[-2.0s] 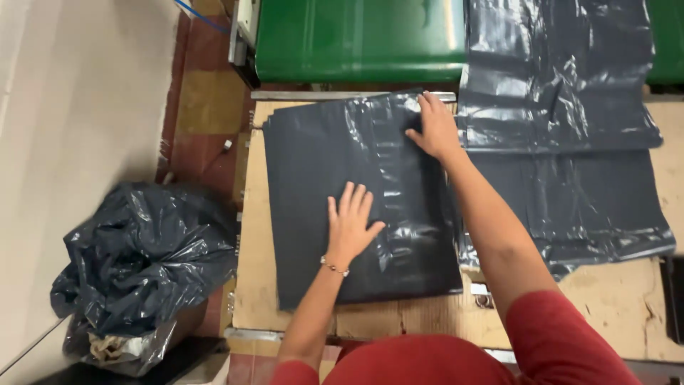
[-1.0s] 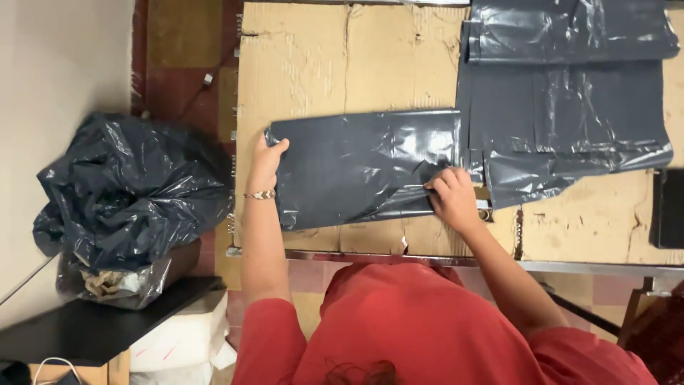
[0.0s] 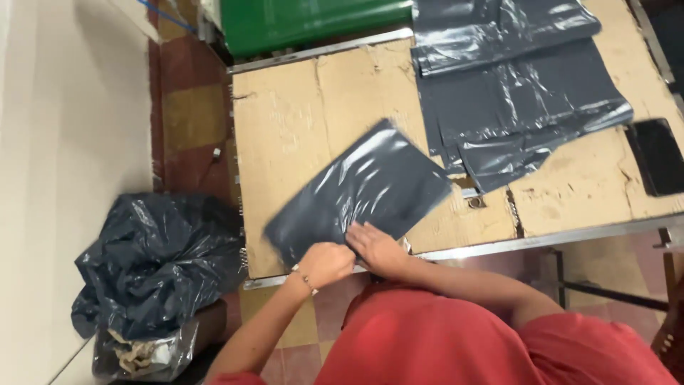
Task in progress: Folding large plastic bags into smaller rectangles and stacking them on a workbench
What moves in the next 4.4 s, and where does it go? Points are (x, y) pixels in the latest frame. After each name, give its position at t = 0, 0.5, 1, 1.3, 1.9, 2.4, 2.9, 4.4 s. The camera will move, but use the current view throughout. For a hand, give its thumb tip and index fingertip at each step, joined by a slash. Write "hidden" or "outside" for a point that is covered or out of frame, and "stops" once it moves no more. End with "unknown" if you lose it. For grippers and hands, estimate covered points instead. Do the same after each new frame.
dark gray plastic bag: (361, 192) (365, 206) (337, 215) stops
dark gray plastic bag: (513, 80) (513, 80) (487, 77) (487, 70) (491, 74) (520, 65) (582, 189) (486, 96)
left hand: (352, 261)/(344, 262) (312, 211)/(307, 210) (455, 153)/(455, 140) (477, 140)/(471, 142) (477, 169)/(468, 147) (456, 177)/(438, 140) (589, 305)/(577, 302) (503, 86)/(507, 73)
right hand: (356, 264)/(347, 237) (408, 217)/(403, 223) (587, 100)/(609, 94) (574, 101)/(593, 99) (567, 116)/(583, 113) (642, 63)/(641, 51) outside (543, 19)/outside

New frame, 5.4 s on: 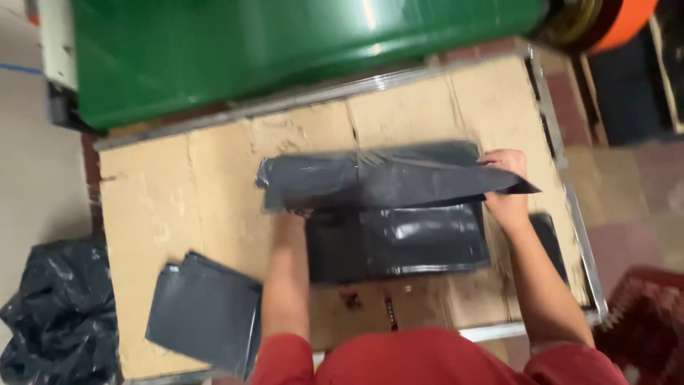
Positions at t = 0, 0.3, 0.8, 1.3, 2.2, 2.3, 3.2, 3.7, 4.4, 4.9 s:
dark gray plastic bag: (205, 313) (205, 313) (205, 313) (205, 313) (205, 313) (205, 313) (205, 313) (190, 322) (248, 277) hidden
dark gray plastic bag: (390, 209) (378, 208) (374, 207) (375, 218) (400, 239) (406, 247) (439, 242) (284, 271) (213, 298) (207, 298)
left hand: (341, 174)/(327, 156) (279, 207)/(278, 195) (298, 213)/(302, 196) (318, 281)/(311, 265) (382, 324)/(380, 313) (398, 306)/(395, 302) (394, 220)/(386, 210) (157, 313)/(149, 307) (159, 290)/(161, 281) (191, 288)/(156, 273)
right hand: (484, 175)/(478, 165) (469, 212)/(466, 186) (470, 210)/(468, 186) (459, 274)/(459, 257) (387, 309)/(370, 290) (400, 317)/(386, 299) (452, 282)/(461, 271) (320, 290)/(324, 276) (236, 324)/(244, 315) (219, 366)/(191, 340)

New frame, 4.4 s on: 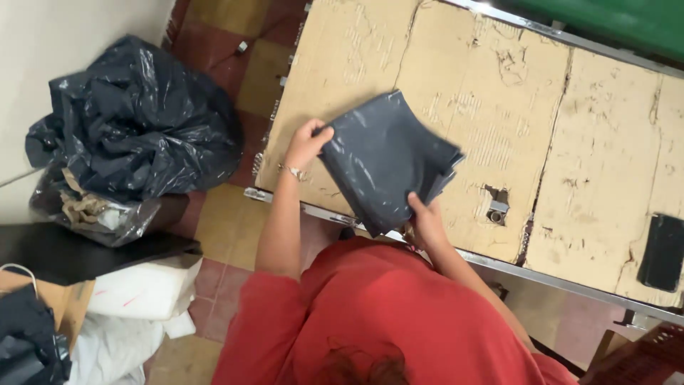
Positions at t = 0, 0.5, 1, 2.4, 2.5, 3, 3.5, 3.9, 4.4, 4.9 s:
dark gray plastic bag: (393, 166) hidden hidden (401, 163) (410, 168) outside (622, 374) outside outside outside
dark gray plastic bag: (387, 160) (389, 156) (384, 164) (341, 203) (331, 210) (654, 128) hidden hidden hidden hidden
left hand: (333, 129)/(327, 125) (376, 140)/(357, 108) (359, 126)/(344, 108) (304, 210)/(292, 205) (302, 219)/(291, 209) (569, 107)/(578, 87) (347, 242)/(350, 243) (391, 216)/(392, 216) (556, 274)/(558, 272) (532, 289)/(529, 279)
right hand: (409, 190)/(410, 189) (356, 226)/(358, 186) (387, 215)/(398, 184) (414, 153)/(424, 139) (430, 175)/(448, 155) outside outside outside outside (643, 255)/(644, 256)

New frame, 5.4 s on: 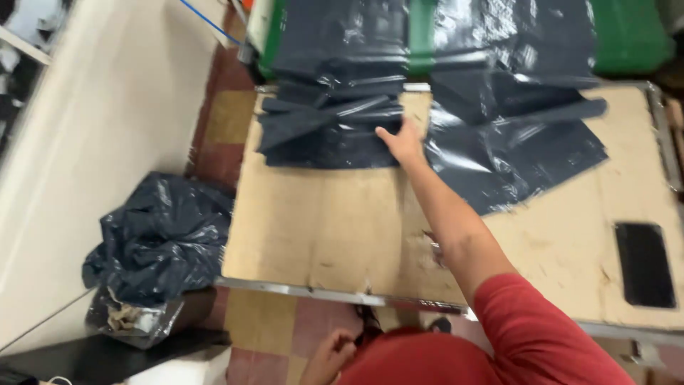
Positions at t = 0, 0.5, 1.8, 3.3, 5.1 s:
dark gray plastic bag: (337, 83) (342, 88) (340, 185) (341, 244) (362, 208)
left hand: (354, 346)/(355, 340) (313, 275)/(317, 277) (346, 253)/(339, 245) (171, 354)/(193, 342) (291, 174)/(292, 175)
right hand: (379, 129)/(398, 118) (359, 129)/(363, 127) (392, 256)/(399, 256) (426, 309)/(419, 293) (397, 181)/(383, 170)

